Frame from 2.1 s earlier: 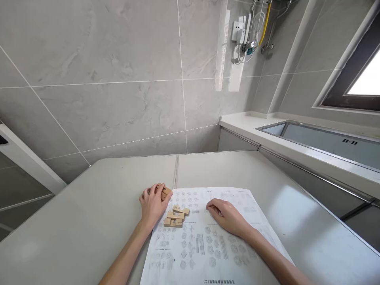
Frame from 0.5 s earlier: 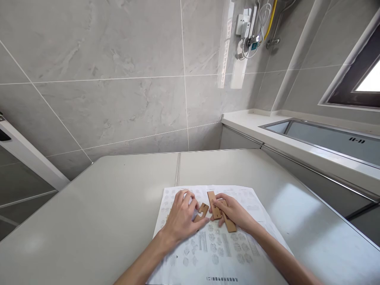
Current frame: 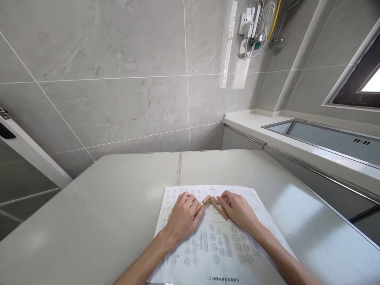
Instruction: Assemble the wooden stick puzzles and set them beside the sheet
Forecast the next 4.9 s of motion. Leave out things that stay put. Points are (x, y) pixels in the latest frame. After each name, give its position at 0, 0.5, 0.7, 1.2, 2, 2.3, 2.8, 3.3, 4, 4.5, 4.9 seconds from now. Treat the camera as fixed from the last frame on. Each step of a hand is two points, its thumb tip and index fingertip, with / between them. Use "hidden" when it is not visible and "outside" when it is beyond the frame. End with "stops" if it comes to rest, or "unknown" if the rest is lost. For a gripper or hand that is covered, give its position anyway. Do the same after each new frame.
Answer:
dark wooden slat with side notch: (205, 201) (218, 217) (216, 216) (206, 216) (209, 205) (205, 203) (209, 198) (209, 200) (210, 199) (206, 198) (201, 194)
dark slotted wooden slat: (218, 208) (228, 214) (226, 217) (222, 210) (217, 200) (211, 198) (207, 199) (203, 204) (203, 203) (203, 203) (199, 198)
left hand: (203, 209)/(200, 216) (216, 218)/(209, 230) (216, 216)/(208, 229) (212, 215)/(211, 226) (207, 205)/(211, 212) (201, 202)/(203, 209) (203, 204)/(203, 212) (205, 208)/(207, 213) (205, 207)/(210, 210) (202, 204)/(205, 211) (198, 200)/(198, 210)
right hand: (217, 195)/(225, 206) (221, 187)/(217, 193) (217, 190)/(213, 197) (204, 191)/(204, 196) (215, 189)/(205, 185) (213, 193)/(203, 197) (210, 199)/(205, 206) (208, 203)/(216, 218) (208, 203)/(214, 218) (213, 197)/(214, 217) (215, 202)/(220, 204)

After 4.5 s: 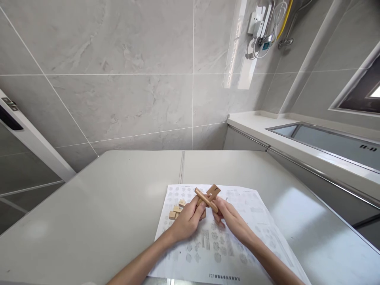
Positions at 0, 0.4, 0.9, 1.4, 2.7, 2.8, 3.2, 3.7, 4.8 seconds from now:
dark wooden slat with side notch: (209, 196) (205, 192) (207, 196) (216, 211) (224, 226) (224, 227) (224, 225) (226, 231) (242, 182)
dark slotted wooden slat: (206, 200) (202, 196) (205, 197) (212, 212) hidden hidden (216, 223) (220, 227) (242, 182)
dark slotted wooden slat: hidden (217, 202) (222, 192) (234, 184) (222, 228) (222, 228) (220, 227) (221, 233) (242, 182)
left hand: (206, 201)/(208, 209) (202, 198)/(201, 208) (203, 200)/(204, 207) (209, 211)/(207, 222) (213, 225)/(211, 233) (214, 226)/(212, 233) (213, 224)/(212, 229) (213, 224)/(212, 233) (188, 188)/(191, 192)
right hand: (217, 195)/(217, 215) (218, 200)/(222, 202) (220, 194)/(221, 200) (236, 182)/(238, 194) (216, 207)/(209, 207) (215, 207)/(209, 207) (215, 208)/(212, 215) (216, 216)/(220, 225) (245, 184)/(250, 187)

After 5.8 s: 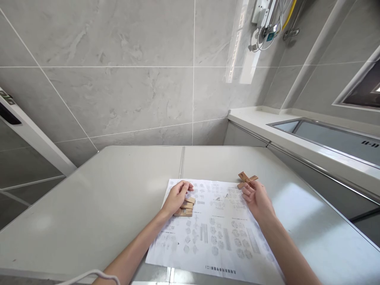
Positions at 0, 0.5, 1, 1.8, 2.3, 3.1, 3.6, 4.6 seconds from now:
pale notched wooden stick: (190, 200) (190, 200) (190, 200) (190, 207) (197, 199) (194, 199) (203, 196) (207, 204)
pale notched wooden stick: (187, 206) (187, 206) (187, 206) (187, 216) (208, 204) (207, 204) (207, 205) (210, 210)
pale notched wooden stick: (184, 212) (184, 212) (184, 212) (184, 212) (205, 210) (205, 210) (206, 211) hidden
left hand: (189, 181)/(193, 189) (186, 184)/(185, 192) (186, 186)/(179, 198) (191, 192)/(190, 201) (194, 194)/(192, 199) (197, 201)/(188, 203) (206, 206)/(199, 198) (203, 208)/(208, 205)
right hand: (246, 180)/(253, 183) (208, 205)/(206, 208) (205, 216)/(200, 211) (196, 231)/(189, 216) (213, 214)/(209, 206) (209, 212)/(209, 214) (212, 194)/(210, 194) (209, 199)/(209, 205)

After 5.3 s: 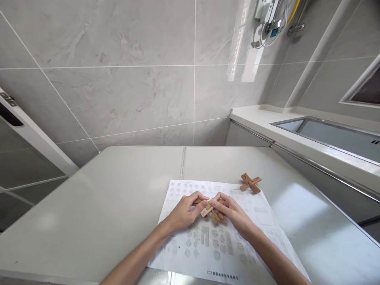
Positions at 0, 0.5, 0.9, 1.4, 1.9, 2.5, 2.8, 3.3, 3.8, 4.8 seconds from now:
pale notched wooden stick: (208, 208) (208, 202) (206, 204) (204, 205) (205, 204) (191, 185) (197, 188) (200, 191) (201, 194) (204, 200)
pale notched wooden stick: (214, 215) (213, 210) (210, 210) (209, 211) (209, 212) (193, 187) (198, 193) (200, 197) (202, 200) (206, 206)
pale notched wooden stick: hidden hidden hidden hidden hidden (211, 203) (213, 195) (215, 195) (212, 196) (210, 206)
left hand: (210, 203)/(211, 206) (221, 224)/(214, 198) (216, 222)/(213, 199) (215, 224)/(212, 204) (213, 220)/(211, 199) (201, 192)/(196, 181) (207, 201)/(200, 184) (210, 206)/(203, 188) (211, 208)/(205, 190) (215, 218)/(210, 194)
right hand: (211, 199)/(215, 208) (213, 194)/(216, 203) (213, 196)/(218, 205) (211, 198)/(215, 205) (212, 194)/(212, 204) (211, 203)/(213, 207) (213, 198)/(213, 199) (214, 197)/(219, 198) (213, 197)/(211, 194) (213, 207)/(207, 202)

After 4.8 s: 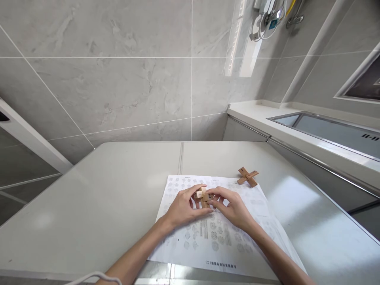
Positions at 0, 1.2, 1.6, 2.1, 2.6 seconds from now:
pale notched wooden stick: (202, 194) (208, 192) (229, 179) (232, 178) (232, 178)
pale notched wooden stick: (204, 199) (209, 195) (229, 179) (232, 178) (232, 178)
pale notched wooden stick: (208, 199) (209, 192) (229, 179) (232, 178) (232, 178)
left hand: (213, 211)/(208, 188) (213, 210)/(207, 181) (206, 195)/(203, 187) (206, 196)/(206, 193) (207, 213)/(209, 218)
right hand: (211, 200)/(205, 196) (215, 186)/(218, 202) (228, 179)/(230, 183) (229, 177)/(233, 183) (212, 190)/(217, 196)

